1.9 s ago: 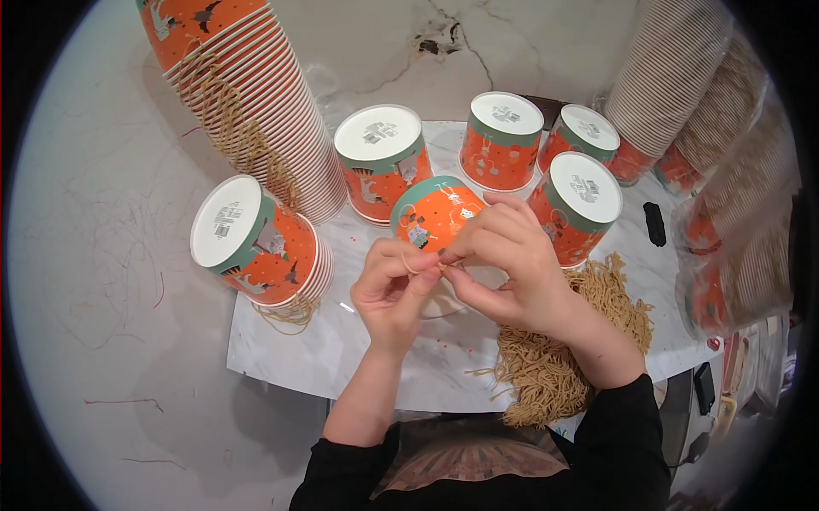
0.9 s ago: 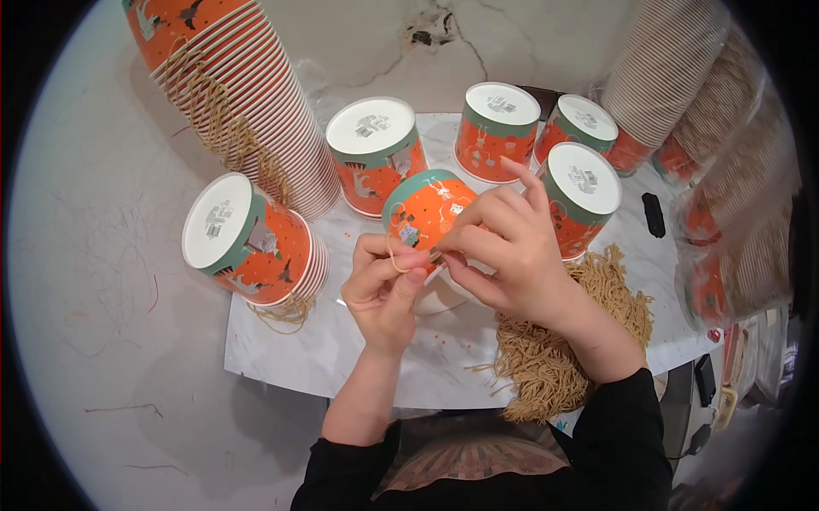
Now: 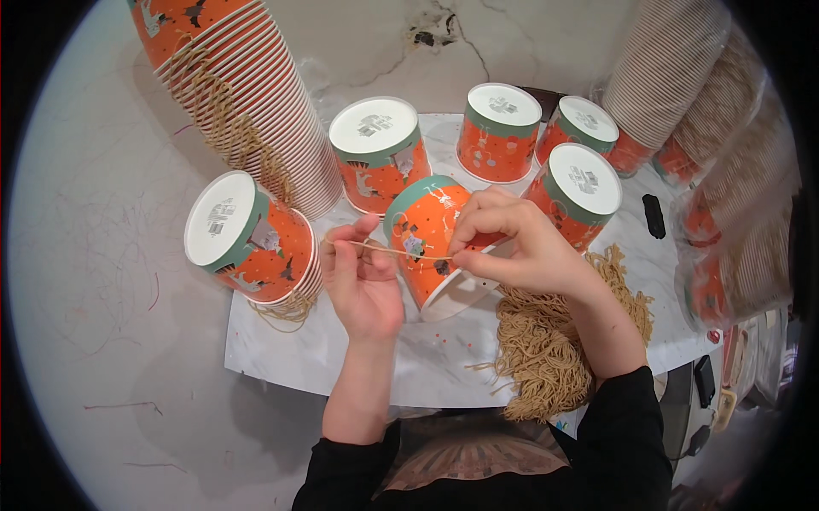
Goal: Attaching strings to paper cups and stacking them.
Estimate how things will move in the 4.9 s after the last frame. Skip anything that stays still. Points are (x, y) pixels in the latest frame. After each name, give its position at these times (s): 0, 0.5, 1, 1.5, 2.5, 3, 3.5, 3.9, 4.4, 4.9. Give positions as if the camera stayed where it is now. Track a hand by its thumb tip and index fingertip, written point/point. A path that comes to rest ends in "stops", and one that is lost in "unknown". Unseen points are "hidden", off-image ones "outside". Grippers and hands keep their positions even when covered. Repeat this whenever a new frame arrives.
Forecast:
orange paper cup with green band: (443, 243) (443, 241) (443, 241) (442, 242) (447, 237) (500, 271) (510, 248) (545, 234) stops
tan twine string: (399, 252) (447, 249) (439, 257) (435, 253) (440, 252) (377, 240) (345, 273) (436, 223) (433, 226) (412, 319)
left hand: (332, 249)/(347, 230) (445, 255)/(438, 241) (435, 255)/(429, 250) (418, 246)/(416, 245) (421, 241)/(418, 237) (335, 251)/(357, 242) (299, 293)/(326, 281) (433, 268)/(436, 264) (434, 255)/(426, 270) (407, 244)/(408, 255)
right hand: (466, 262)/(468, 257) (466, 252)/(470, 247) (464, 269)/(465, 259) (462, 263)/(463, 259) (472, 265)/(467, 254) (509, 190)/(511, 183) (507, 182)/(510, 173) (458, 316)/(430, 300) (449, 338)/(445, 331) (444, 438)/(437, 430)

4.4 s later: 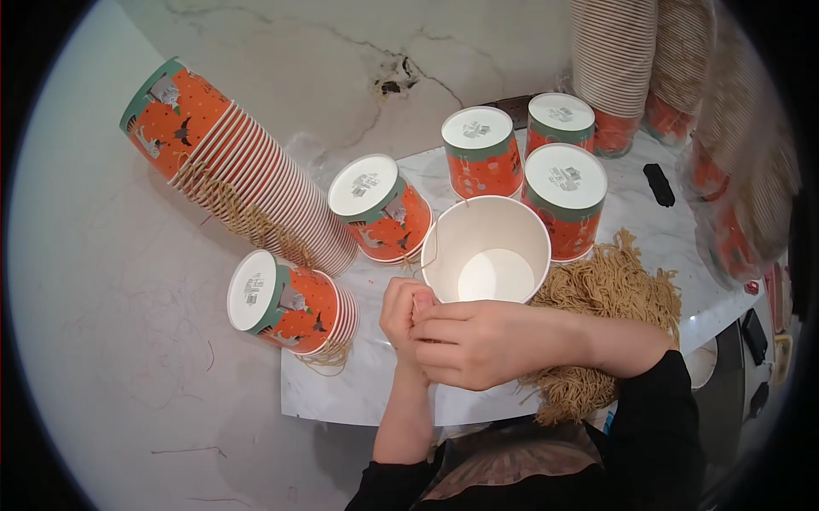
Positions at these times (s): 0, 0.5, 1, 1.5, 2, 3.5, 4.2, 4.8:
orange paper cup with green band: (486, 257) (486, 257) (486, 257) (486, 257) (477, 283) (423, 286) (441, 333) (477, 344)
tan twine string: (424, 266) (416, 349) (429, 367) (444, 339) (441, 455) (447, 300) (444, 298) (435, 301)
left hand: (431, 290)/(430, 303) (406, 286)/(412, 294) (381, 305)/(390, 270) (430, 329)/(435, 335) (505, 343)/(507, 314) (446, 318)/(429, 295) (406, 332)/(403, 327) (423, 298)/(422, 290)
right hand: (455, 360)/(448, 355) (453, 448)/(444, 441) (456, 367)/(450, 359) (471, 348)/(470, 335) (475, 462)/(469, 455) (462, 307)/(464, 294) (460, 288)/(452, 281) (457, 310)/(448, 300)

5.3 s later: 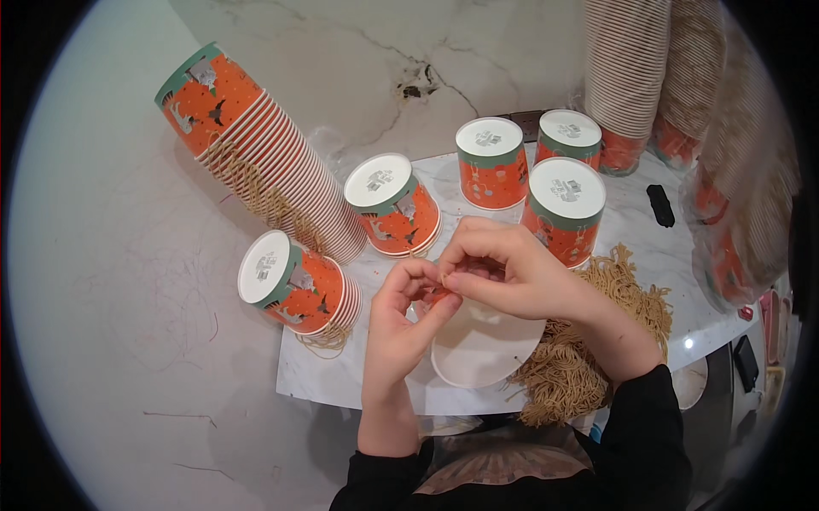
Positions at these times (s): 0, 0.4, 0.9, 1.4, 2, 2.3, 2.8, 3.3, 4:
orange paper cup with green band: (484, 324) (499, 337) (492, 326) (488, 331) (502, 318) (497, 315) (491, 316) (481, 315) (459, 290)
tan twine string: (440, 284) (445, 296) (457, 282) (457, 275) (443, 283) (449, 281) (442, 294) (456, 307) (450, 293)
left hand: (457, 295)/(440, 268) (467, 305)/(459, 277) (452, 286)/(453, 273) (457, 288)/(450, 275) (452, 297)/(456, 296) (444, 297)/(450, 295) (434, 303)/(448, 283) (461, 310)/(467, 293) (448, 291)/(441, 281)
right hand: (456, 284)/(451, 276) (465, 297)/(459, 292) (472, 286)/(469, 277) (468, 278)/(469, 265) (473, 290)/(447, 278) (472, 278)/(466, 272) (456, 288)/(451, 282) (464, 313)/(451, 308) (473, 307)/(463, 296)

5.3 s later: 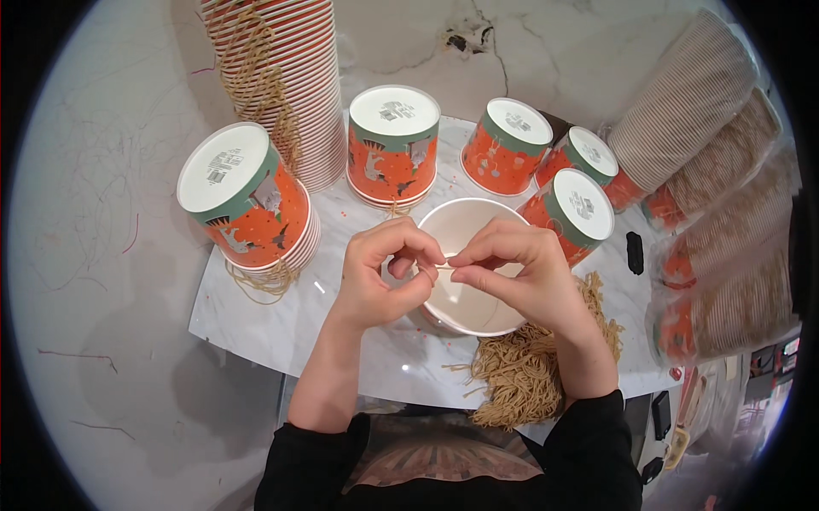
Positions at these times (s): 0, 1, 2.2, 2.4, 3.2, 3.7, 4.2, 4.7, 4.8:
orange paper cup with green band: (473, 268) (476, 266) (483, 266) (483, 266) (483, 275) (474, 268) (441, 267) stops
tan twine string: (444, 267) (439, 272) (444, 278) (440, 273) (445, 290) (455, 279) (424, 279) (432, 281) (432, 281)
left hand: (431, 271)/(431, 259) (419, 274)/(427, 240) (432, 281)/(445, 268) (434, 277)/(437, 266) (431, 291)/(429, 288) (429, 304)/(428, 306) (415, 320)/(414, 317) (422, 324)/(418, 317) (419, 326)/(416, 317)
right hand: (461, 277)/(458, 263) (462, 278)/(463, 270) (455, 278)/(454, 274) (455, 271)/(456, 268) (459, 288)/(465, 278) (453, 317)/(459, 304) (447, 334)/(426, 313) (440, 326)/(432, 310) (439, 325)/(438, 312)

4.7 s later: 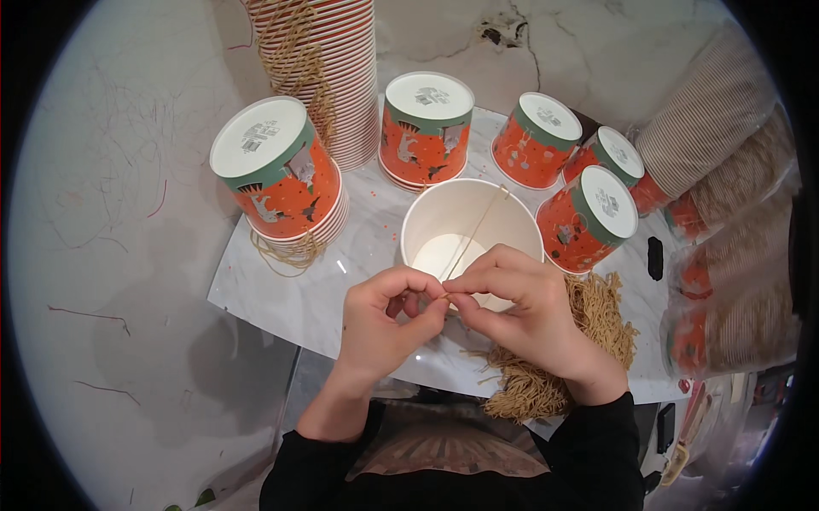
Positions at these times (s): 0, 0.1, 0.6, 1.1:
tan twine string: (458, 261) (458, 261) (467, 266) (446, 290)
left hand: (444, 304)/(441, 296) (441, 305)/(438, 296) (439, 298)/(447, 284) (427, 291)/(431, 287)

